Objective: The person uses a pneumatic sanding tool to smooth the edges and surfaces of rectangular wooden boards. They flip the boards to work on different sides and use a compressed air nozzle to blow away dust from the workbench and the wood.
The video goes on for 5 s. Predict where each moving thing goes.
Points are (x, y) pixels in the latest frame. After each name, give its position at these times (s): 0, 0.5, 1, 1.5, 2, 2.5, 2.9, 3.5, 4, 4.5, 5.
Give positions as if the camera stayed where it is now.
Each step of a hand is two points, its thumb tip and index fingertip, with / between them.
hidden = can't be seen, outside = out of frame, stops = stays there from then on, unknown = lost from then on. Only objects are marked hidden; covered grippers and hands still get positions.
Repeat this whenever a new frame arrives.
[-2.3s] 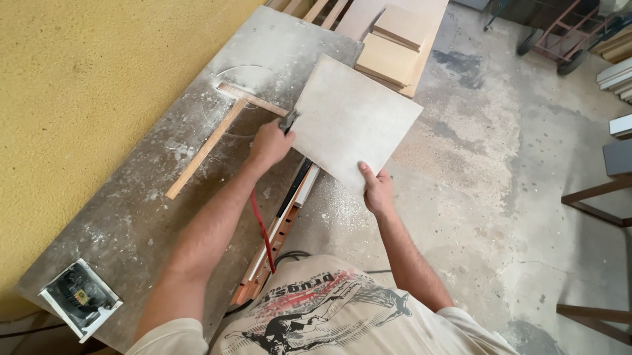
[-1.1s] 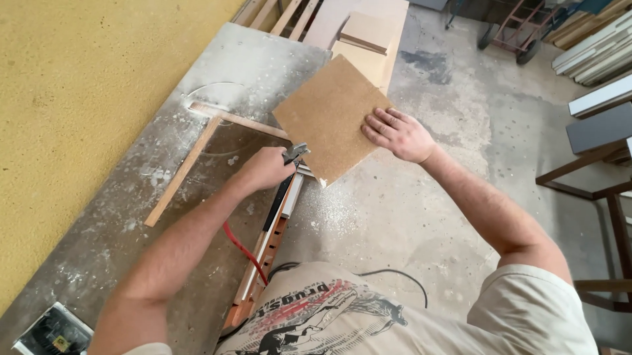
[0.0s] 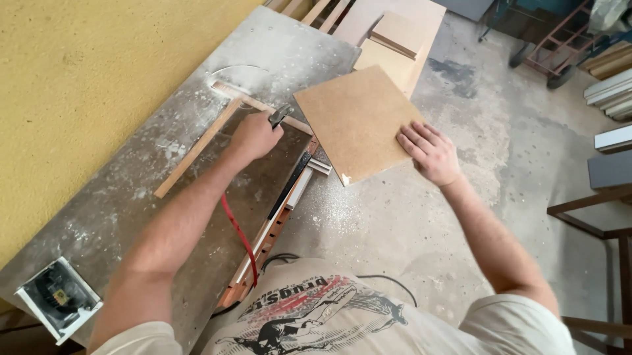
square board with white face and brown back: (360, 124) (373, 123) (357, 127) (337, 125) (145, 312) outside outside stops
metal air blow gun on red hose: (278, 116) (297, 124) (337, 159) (261, 218) outside outside outside (178, 335) outside (86, 293) (154, 272)
black hand sander with white sandpaper: (59, 299) (59, 299) (59, 299) (59, 299) (59, 299) (59, 299) (59, 299) (59, 299) (61, 304) outside outside
left hand: (282, 133)/(274, 133) (309, 138)/(298, 132) (342, 173)/(331, 170) (276, 216)/(258, 209) outside/(249, 353) outside outside (185, 335)/(192, 327) (50, 303)/(38, 305) outside outside
right hand: (409, 151)/(397, 137) (384, 163)/(388, 163) (381, 164)/(377, 164) (372, 150)/(365, 156) (195, 273)/(201, 273) outside outside outside/(182, 324) outside (68, 305)/(105, 302) (127, 298)/(170, 273)

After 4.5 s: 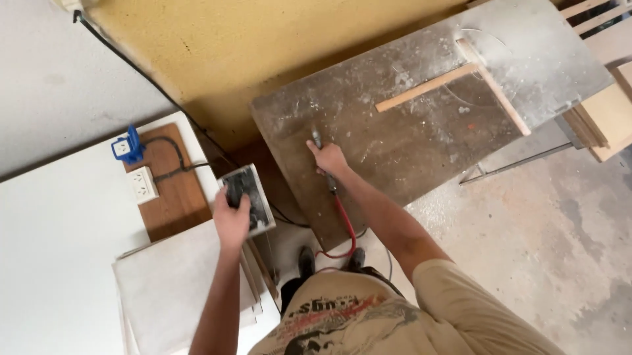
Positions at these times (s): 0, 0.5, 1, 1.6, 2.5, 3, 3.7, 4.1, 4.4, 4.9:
metal air blow gun on red hose: (317, 141) (419, 156) (311, 98) (376, 140) (427, 92) (455, 67) (457, 46) (458, 36) (432, 41) (444, 69)
black hand sander with white sandpaper: (246, 201) (264, 209) (262, 177) (304, 115) (348, 115) stops
left hand: (243, 194)/(227, 185) (262, 201)/(245, 192) (261, 168)/(247, 158) (312, 112)/(297, 98) (357, 123)/(343, 109) stops
right hand: (309, 141)/(317, 156) (401, 162)/(415, 164) (304, 104)/(320, 107) (371, 141)/(377, 151) (422, 93)/(427, 103) (449, 73)/(453, 85) (451, 51)/(453, 65) (449, 34)/(459, 50) (429, 41)/(431, 52) (442, 66)/(445, 80)

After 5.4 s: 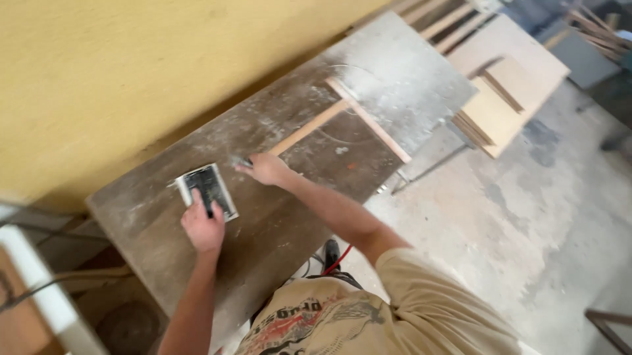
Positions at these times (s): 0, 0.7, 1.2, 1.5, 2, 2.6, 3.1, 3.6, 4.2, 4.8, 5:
metal air blow gun on red hose: (243, 163) (408, 173) (364, 111) (342, 86) (378, 113) (435, 147) (413, 114) (383, 83) (357, 65) (343, 61) (361, 66)
black hand sander with white sandpaper: (207, 193) (282, 170) (294, 170) (301, 165) (300, 168) (325, 156) (340, 142) (341, 139) (340, 141) stops
left hand: (212, 203)/(194, 190) (282, 180)/(271, 163) (297, 183)/(287, 164) (305, 179)/(291, 160) (305, 182)/(291, 164) (330, 165)/(319, 151) (347, 154)/(337, 136) (349, 149)/(336, 132) (345, 152)/(332, 133) (344, 153)/(329, 134) (341, 156)/(328, 136)
right hand: (234, 167)/(255, 169) (396, 174)/(401, 187) (358, 117)/(367, 130) (338, 91)/(347, 104) (373, 113)/(382, 132) (430, 146)/(431, 158) (402, 119)/(408, 129) (377, 89)/(384, 99) (354, 60)/(363, 77) (336, 60)/(346, 70) (362, 76)/(369, 75)

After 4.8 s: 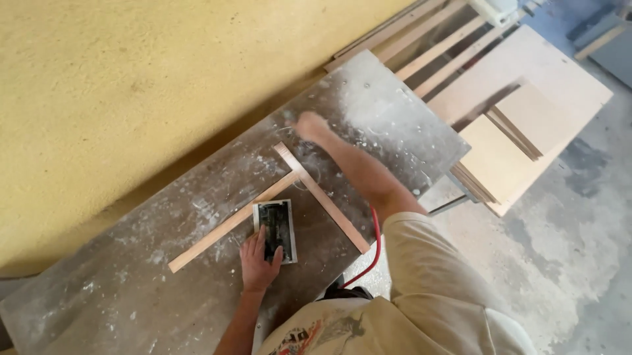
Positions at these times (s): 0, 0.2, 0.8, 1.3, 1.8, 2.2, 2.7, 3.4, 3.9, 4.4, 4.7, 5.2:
metal air blow gun on red hose: (295, 123) (318, 127) (379, 166) (437, 186) (382, 127) (352, 101) (368, 76) (449, 145) (408, 149) (348, 178) (367, 255) (275, 262)
black hand sander with white sandpaper: (275, 231) (273, 232) (275, 235) (272, 236) (271, 233) (275, 231) (276, 233) (273, 234) (270, 236) (271, 235) (268, 240) (268, 262)
left hand: (280, 246)/(262, 225) (278, 249)/(261, 226) (280, 249)/(264, 229) (277, 250)/(262, 230) (274, 249)/(258, 229) (277, 248)/(258, 226) (279, 251)/(259, 228) (275, 252)/(255, 232) (274, 252)/(254, 231) (278, 248)/(259, 230) (276, 251)/(261, 240) (272, 273)/(262, 263)
right hand: (285, 125)/(301, 131) (317, 140)/(328, 136) (369, 169)/(379, 180) (423, 187)/(428, 201) (376, 126)/(381, 144) (343, 104)/(361, 116) (361, 77)/(370, 93) (442, 142)/(441, 157) (400, 148)/(404, 163) (341, 183)/(356, 192) (355, 267)/(371, 273) (259, 264)/(280, 264)

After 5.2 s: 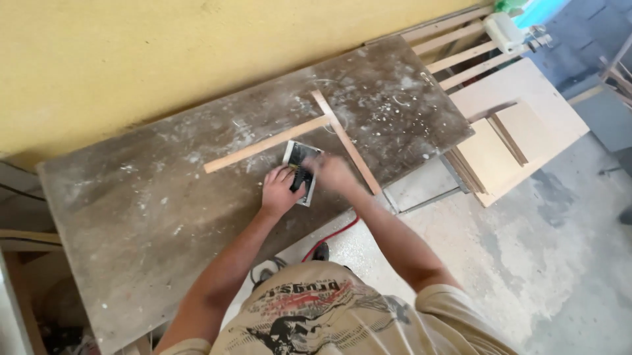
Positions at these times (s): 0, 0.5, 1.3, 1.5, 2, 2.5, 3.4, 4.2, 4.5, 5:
metal air blow gun on red hose: (314, 163) (341, 167) (279, 210) (312, 171) (328, 167) (345, 161) (351, 153) (356, 147) (355, 146) (344, 146)
black hand sander with white sandpaper: (300, 173) (300, 131) (314, 115) (280, 130) (302, 132) (320, 137) (329, 136) stops
left hand: (302, 183)/(296, 172) (302, 134)/(295, 134) (307, 113)/(303, 115) (271, 121)/(275, 129) (302, 127)/(305, 134) (316, 130)/(320, 135) (317, 127)/(323, 130) (311, 127)/(319, 129) stops
right hand: (303, 158)/(315, 170) (329, 171)/(337, 179) (279, 222)/(289, 217) (298, 176)/(304, 180) (311, 167)/(318, 169) (333, 162)/(336, 171) (340, 156)/(346, 165) (347, 149)/(349, 157) (345, 149)/(348, 159) (332, 150)/(338, 157)

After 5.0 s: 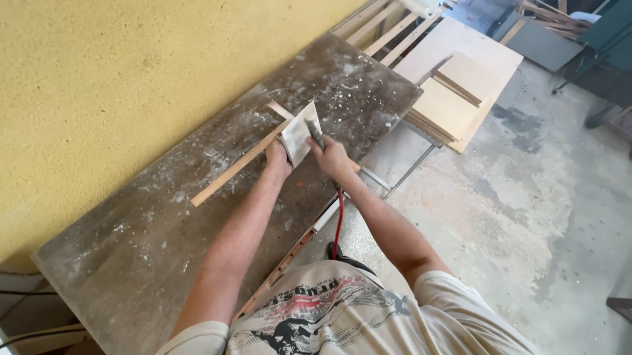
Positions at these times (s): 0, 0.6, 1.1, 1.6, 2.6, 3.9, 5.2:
metal air blow gun on red hose: (315, 134) (308, 167) (319, 155) (330, 139) (331, 135) (333, 157) (407, 131)
black hand sander with white sandpaper: (300, 134) (301, 131) (300, 133) (299, 134) (301, 138) (283, 133) (163, 246)
left hand: (281, 130)/(289, 131) (283, 128)/(291, 129) (280, 129)/(289, 131) (279, 130)/(288, 132) (279, 132)/(288, 134) (271, 130)/(277, 131) (213, 212)/(192, 209)
right hand: (306, 141)/(314, 146) (300, 171)/(314, 181) (305, 161)/(312, 171) (321, 143)/(328, 154) (321, 137)/(325, 148) (321, 162)/(328, 156) (408, 137)/(402, 131)

